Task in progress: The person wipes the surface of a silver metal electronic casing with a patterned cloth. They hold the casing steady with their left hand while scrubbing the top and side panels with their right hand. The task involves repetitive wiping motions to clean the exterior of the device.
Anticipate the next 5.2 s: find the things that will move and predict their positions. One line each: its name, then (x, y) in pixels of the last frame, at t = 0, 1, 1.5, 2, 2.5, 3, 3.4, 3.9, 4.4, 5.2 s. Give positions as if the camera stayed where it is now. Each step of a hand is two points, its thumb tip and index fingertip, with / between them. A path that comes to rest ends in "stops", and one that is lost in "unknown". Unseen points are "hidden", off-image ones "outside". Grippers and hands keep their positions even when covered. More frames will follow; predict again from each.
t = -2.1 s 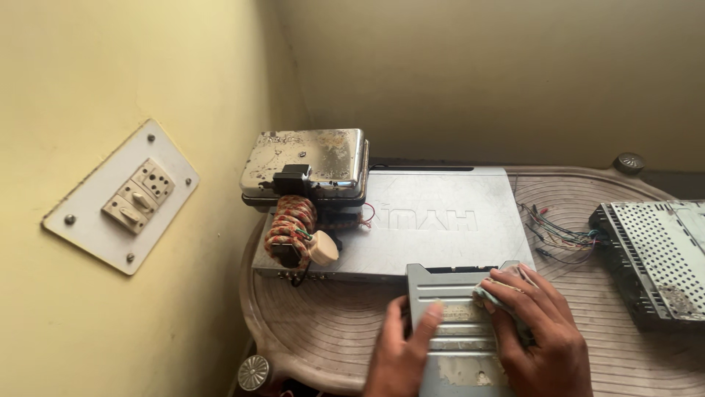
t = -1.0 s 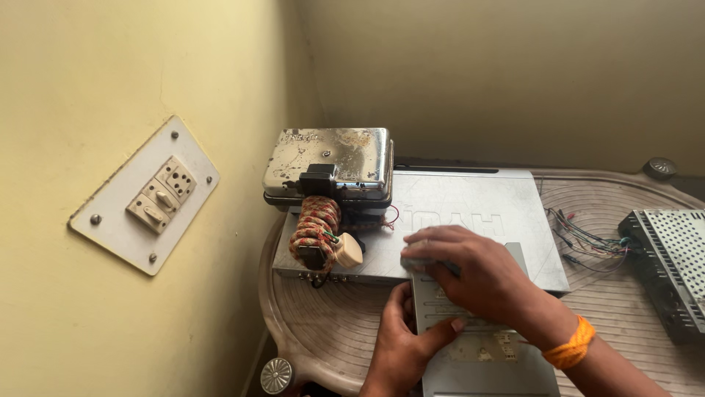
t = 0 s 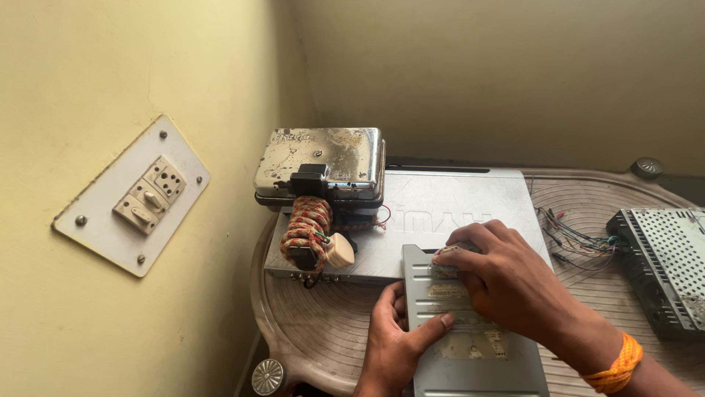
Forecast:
patterned cloth: (454, 256) (423, 253) (452, 263) (417, 257) (487, 252) (496, 300) (502, 257) (512, 310) (499, 249) (507, 257)
right hand: (463, 273)/(438, 263) (427, 270)/(413, 265) (454, 297)/(434, 277) (425, 272)/(405, 259) (490, 269)/(472, 252) (499, 316)/(481, 294) (500, 275)/(488, 255) (516, 331)/(495, 305) (502, 260)/(488, 244) (509, 276)/(493, 256)

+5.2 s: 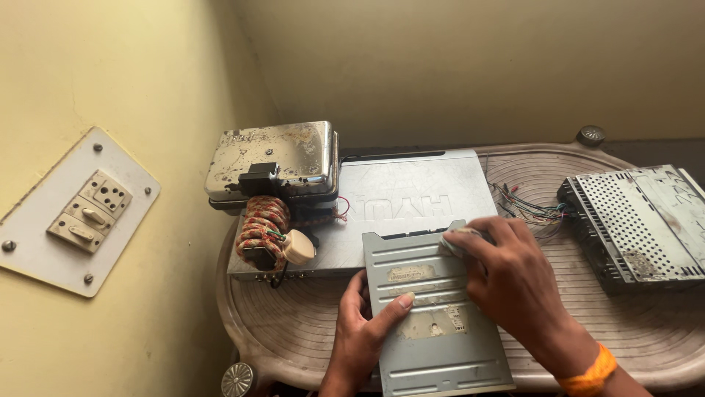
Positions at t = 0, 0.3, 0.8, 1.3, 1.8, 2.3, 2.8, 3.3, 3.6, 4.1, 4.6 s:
patterned cloth: (464, 238) (426, 234) (383, 242) (471, 236) (429, 240) (383, 250) (455, 250) (367, 256) (399, 256) (435, 251) (378, 255)
right hand: (467, 257)/(451, 239) (436, 250)/(417, 239) (388, 255)/(380, 247) (468, 253)/(459, 235) (428, 259)/(421, 244) (386, 266)/(371, 252) (452, 275)/(438, 260) (370, 277)/(357, 267) (400, 280)/(384, 267) (431, 275)/(414, 259) (376, 275)/(363, 263)

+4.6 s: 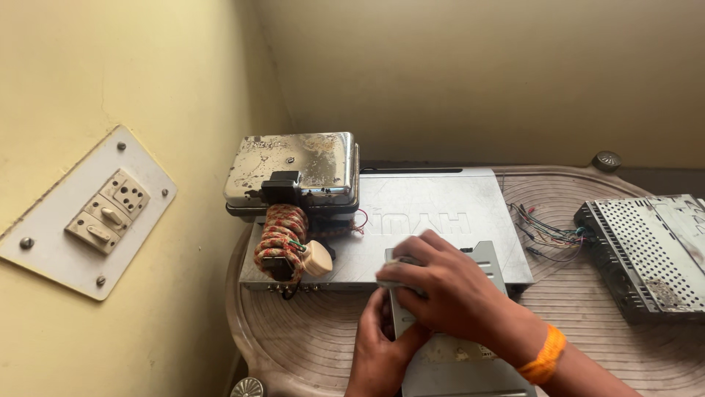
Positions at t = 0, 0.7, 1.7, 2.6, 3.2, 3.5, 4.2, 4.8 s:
patterned cloth: (399, 271) (446, 257) (427, 268) (405, 255) (411, 260) (415, 262) (406, 258) (498, 270)
left hand: (431, 324)/(403, 278) (431, 315)/(410, 284) (435, 319)/(413, 283) (434, 318)/(413, 287) stops
right hand: (396, 291)/(383, 279) (447, 279)/(433, 266) (425, 285)/(409, 271) (400, 264)/(391, 251) (406, 269)/(398, 255) (411, 281)/(401, 261) (403, 274)/(391, 259) (486, 279)/(478, 263)

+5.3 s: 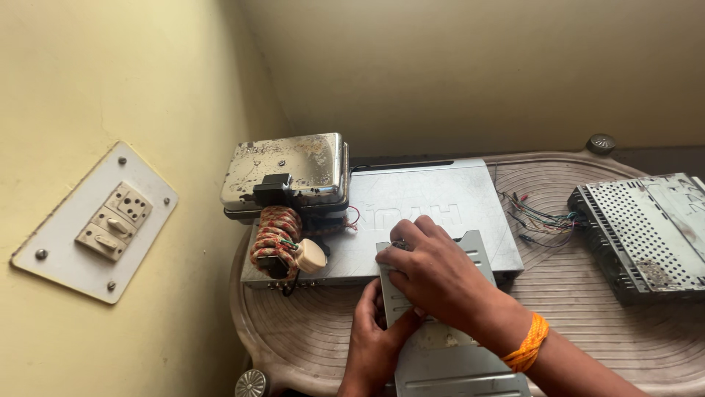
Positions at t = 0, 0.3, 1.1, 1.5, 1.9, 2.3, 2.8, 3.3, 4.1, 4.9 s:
patterned cloth: (397, 249) (421, 247) (485, 246) (482, 285) (464, 248) (479, 289) (470, 273) (466, 249) (422, 256) (443, 259)
left hand: (423, 307)/(404, 282) (420, 306)/(401, 279) (420, 304)/(406, 280) (420, 301)/(401, 277) (421, 299)/(411, 282) (414, 295)/(405, 280) (410, 292)/(401, 278) (410, 290)/(409, 280) (414, 293)/(410, 280) (407, 288)/(410, 282)
right hand: (390, 273)/(383, 262) (419, 269)/(413, 256) (477, 253)/(473, 237) (471, 306)/(466, 276) (465, 261)/(446, 228) (470, 322)/(447, 281) (453, 293)/(425, 263) (436, 274)/(407, 255) (432, 283)/(401, 270) (453, 278)/(422, 266)

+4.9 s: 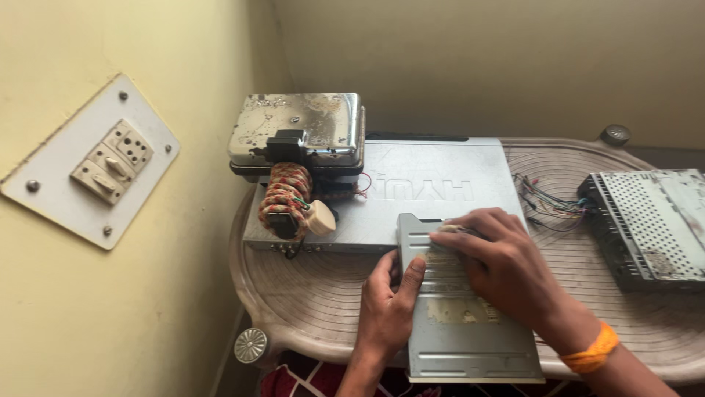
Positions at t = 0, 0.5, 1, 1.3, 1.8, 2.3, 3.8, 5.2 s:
patterned cloth: (458, 233) (436, 264) (434, 232) (446, 292) (427, 240) (423, 252) (487, 250) (467, 234)
left hand: (420, 259)/(420, 256) (391, 253)/(418, 263) (391, 252)/(418, 264) (392, 254)/(417, 265) (392, 254)/(417, 266) (389, 255)/(415, 263) (402, 257)/(421, 260) (398, 253)/(407, 255)
right hand: (466, 252)/(437, 238) (439, 296)/(420, 275) (419, 248)/(408, 233) (438, 314)/(423, 295) (421, 259)/(407, 246) (421, 268)/(409, 257) (482, 262)/(469, 245) (467, 259)/(450, 229)

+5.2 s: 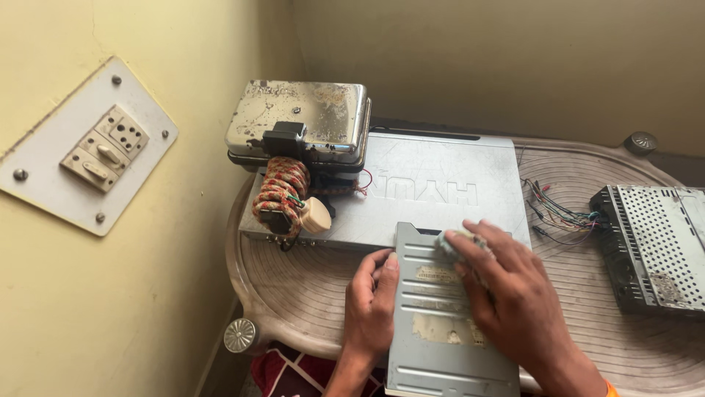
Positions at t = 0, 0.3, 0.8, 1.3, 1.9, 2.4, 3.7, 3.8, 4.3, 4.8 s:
patterned cloth: (464, 246) (416, 243) (433, 244) (432, 238) (434, 240) (442, 236) (406, 267) (417, 292) (411, 248) (411, 273)
left hand: (390, 259)/(402, 259) (389, 260)/(399, 256) (389, 261)/(396, 255) (388, 258)/(395, 253) (389, 260)/(396, 254) (390, 261)/(396, 254) stops
right hand: (461, 272)/(447, 239) (420, 267)/(407, 238) (438, 271)/(423, 243) (437, 264)/(419, 236) (438, 259)/(422, 233) (443, 257)/(432, 229) (422, 292)/(400, 266) (426, 315)/(404, 291) (424, 271)/(401, 247) (429, 297)/(404, 275)

